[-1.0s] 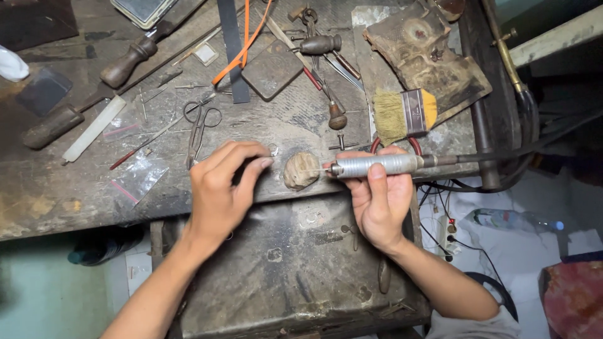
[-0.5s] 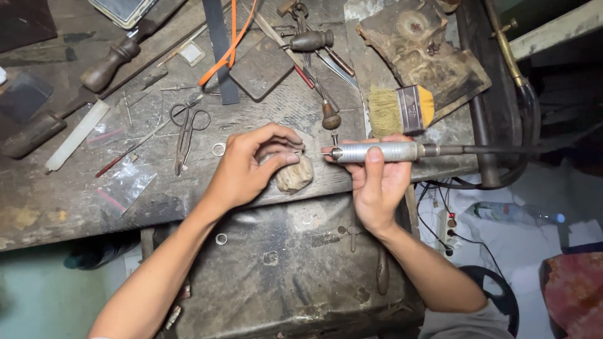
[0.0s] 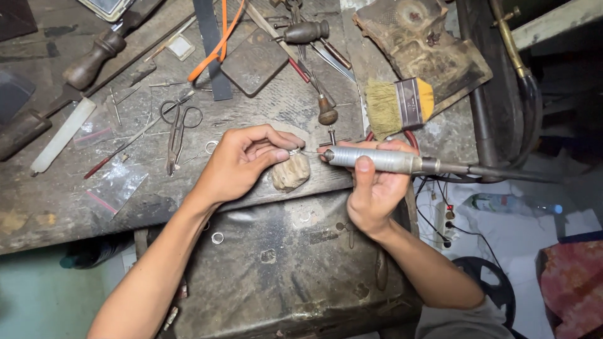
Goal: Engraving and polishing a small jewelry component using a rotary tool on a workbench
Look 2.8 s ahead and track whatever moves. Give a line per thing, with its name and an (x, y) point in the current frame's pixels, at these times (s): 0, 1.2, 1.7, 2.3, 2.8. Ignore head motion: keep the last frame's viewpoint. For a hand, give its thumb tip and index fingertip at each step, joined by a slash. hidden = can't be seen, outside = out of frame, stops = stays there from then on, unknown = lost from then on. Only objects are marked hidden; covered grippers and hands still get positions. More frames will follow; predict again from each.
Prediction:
silver rotary tool handpiece: (373, 160) (367, 170) (365, 171) (368, 169) (363, 173)
right hand: (365, 157)/(380, 148) (348, 168)/(371, 161) (345, 170)/(368, 160) (350, 165)/(371, 157) (343, 171)/(367, 163)

